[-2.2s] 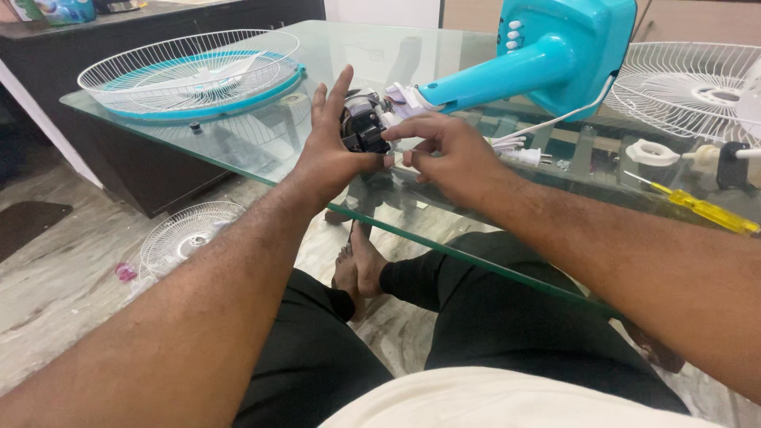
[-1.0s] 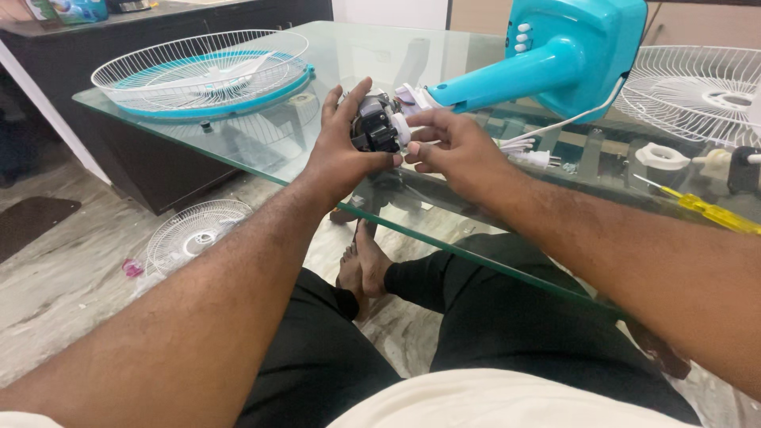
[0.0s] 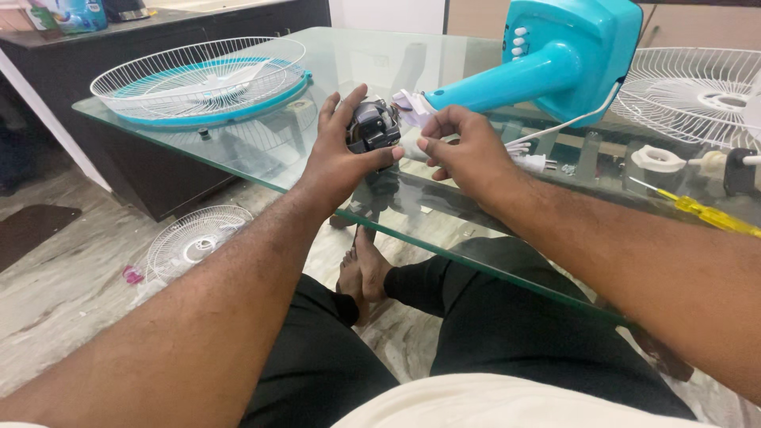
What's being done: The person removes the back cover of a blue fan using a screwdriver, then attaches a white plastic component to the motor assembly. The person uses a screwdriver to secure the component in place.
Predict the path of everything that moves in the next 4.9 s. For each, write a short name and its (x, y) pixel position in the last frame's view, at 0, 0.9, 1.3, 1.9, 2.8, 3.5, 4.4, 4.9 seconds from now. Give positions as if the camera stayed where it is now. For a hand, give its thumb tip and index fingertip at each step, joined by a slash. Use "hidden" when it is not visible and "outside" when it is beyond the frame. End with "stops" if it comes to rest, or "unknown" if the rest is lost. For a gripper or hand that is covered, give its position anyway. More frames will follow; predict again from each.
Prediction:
round white plastic component: (413, 144) (427, 162) (423, 160) (406, 152) (404, 155) (405, 151) (397, 152) (398, 151)
left hand: (400, 156)/(362, 85) (385, 144)/(342, 93) (381, 145)/(341, 95) (386, 163)/(353, 96) (390, 151)/(354, 98) (390, 146)/(352, 98) (375, 128)/(356, 96) (377, 126)/(351, 93)
right hand: (420, 143)/(427, 136) (429, 180)/(423, 173) (422, 177)/(421, 148) (409, 156)/(408, 143) (407, 168)/(401, 141) (409, 166)/(401, 133) (402, 169)/(402, 150) (403, 160)/(401, 152)

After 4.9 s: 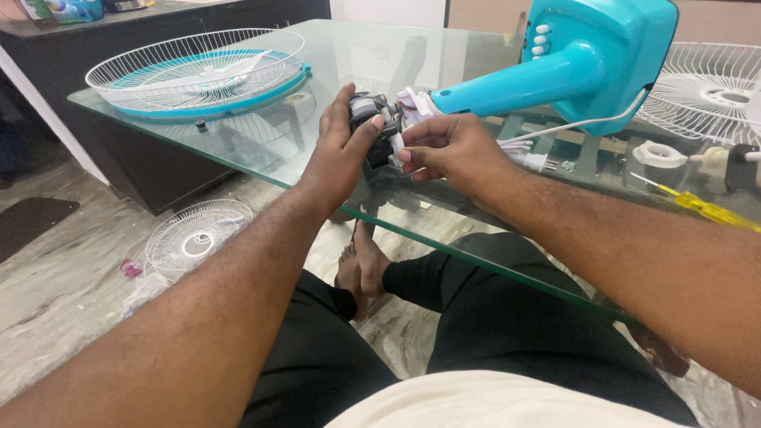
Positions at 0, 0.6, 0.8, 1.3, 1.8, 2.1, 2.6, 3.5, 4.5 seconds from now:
round white plastic component: (397, 145) (399, 148) (398, 146) (396, 145) (398, 142) (401, 141) (402, 135) (405, 129) (410, 134)
left hand: (377, 119)/(349, 85) (378, 119)/(349, 86) (376, 118)/(349, 87) (377, 116)/(345, 87) (378, 111)/(347, 88) (403, 148)/(351, 85) (407, 150)/(351, 86) (407, 136)/(348, 89) (411, 148)/(351, 87)

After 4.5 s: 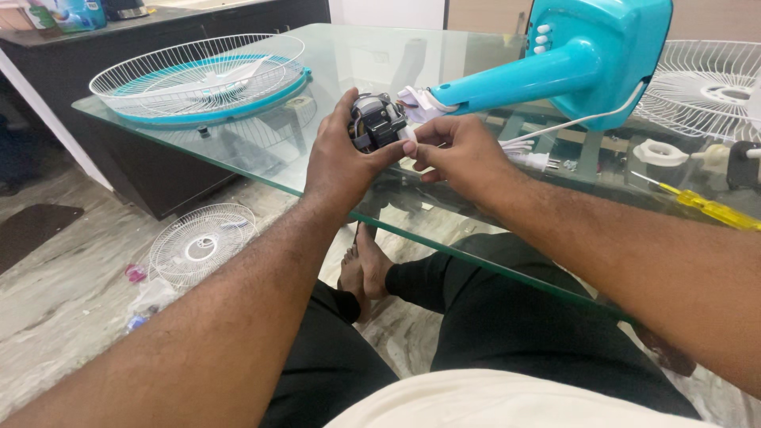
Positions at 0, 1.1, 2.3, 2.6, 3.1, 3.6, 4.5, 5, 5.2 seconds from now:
round white plastic component: (409, 136) (405, 136) (416, 137) (417, 136) (420, 123) (413, 133) (414, 125) stops
left hand: (411, 149)/(350, 90) (412, 146)/(349, 91) (394, 141)/(360, 93) (349, 104)/(352, 99) (371, 119)/(345, 100) (406, 158)/(355, 93) (400, 155)/(357, 92) (396, 144)/(354, 93) (396, 142)/(354, 95)
right hand: (406, 147)/(409, 148) (405, 148)/(406, 147) (427, 130)/(423, 137) (427, 126)/(420, 132) (427, 117)/(425, 121) (419, 126)/(419, 129) (419, 129)/(419, 126) (426, 123)/(414, 122) (425, 127)/(413, 120)

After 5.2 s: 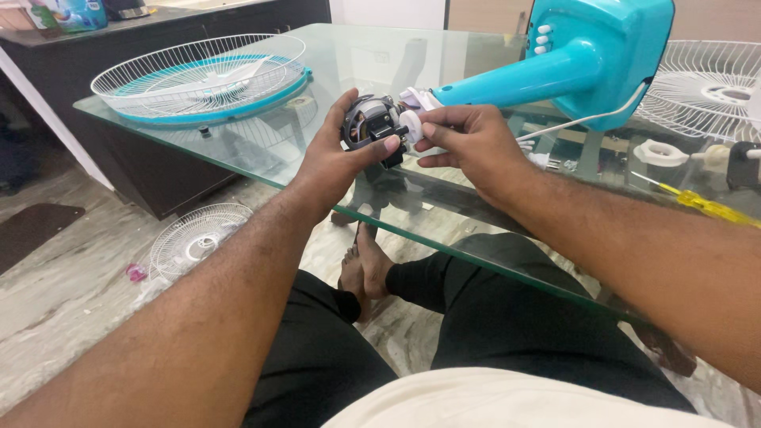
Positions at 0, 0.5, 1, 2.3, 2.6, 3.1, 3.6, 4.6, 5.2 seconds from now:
left hand: (394, 141)/(353, 93) (391, 137)/(350, 95) (393, 140)/(352, 93) (413, 156)/(406, 108) stops
right hand: (424, 126)/(412, 119) (427, 131)/(414, 118) (418, 135)/(412, 126) (466, 93)/(458, 80) (539, 101)/(538, 103) (467, 168)/(461, 152) (447, 150)/(448, 147) (411, 129)/(412, 127) (408, 124)/(414, 131)

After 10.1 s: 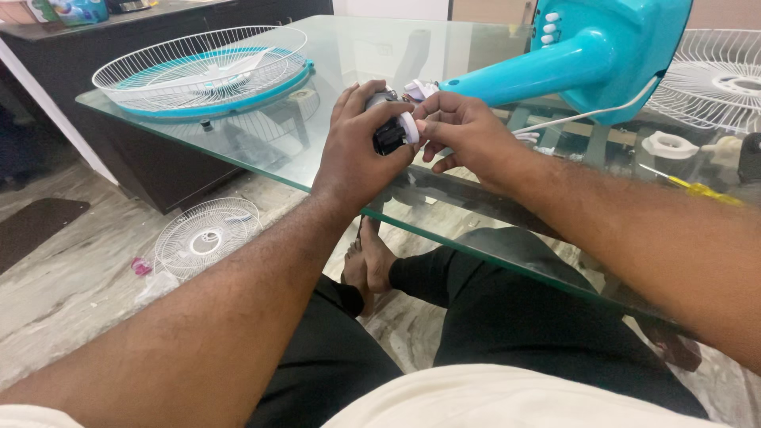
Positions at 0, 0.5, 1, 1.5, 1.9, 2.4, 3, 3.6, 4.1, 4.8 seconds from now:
yellow screwdriver: (699, 189) (699, 189) (699, 189) (705, 203) (608, 174) (480, 60) (458, 108) stops
right hand: (419, 121)/(417, 124) (478, 117)/(489, 110) (667, 124)/(662, 103) (676, 191)/(692, 182) (591, 160)/(603, 151) (476, 76)/(459, 53) (472, 120)/(459, 106) (464, 115)/(451, 101) (463, 115)/(450, 105) (469, 118)/(470, 99)

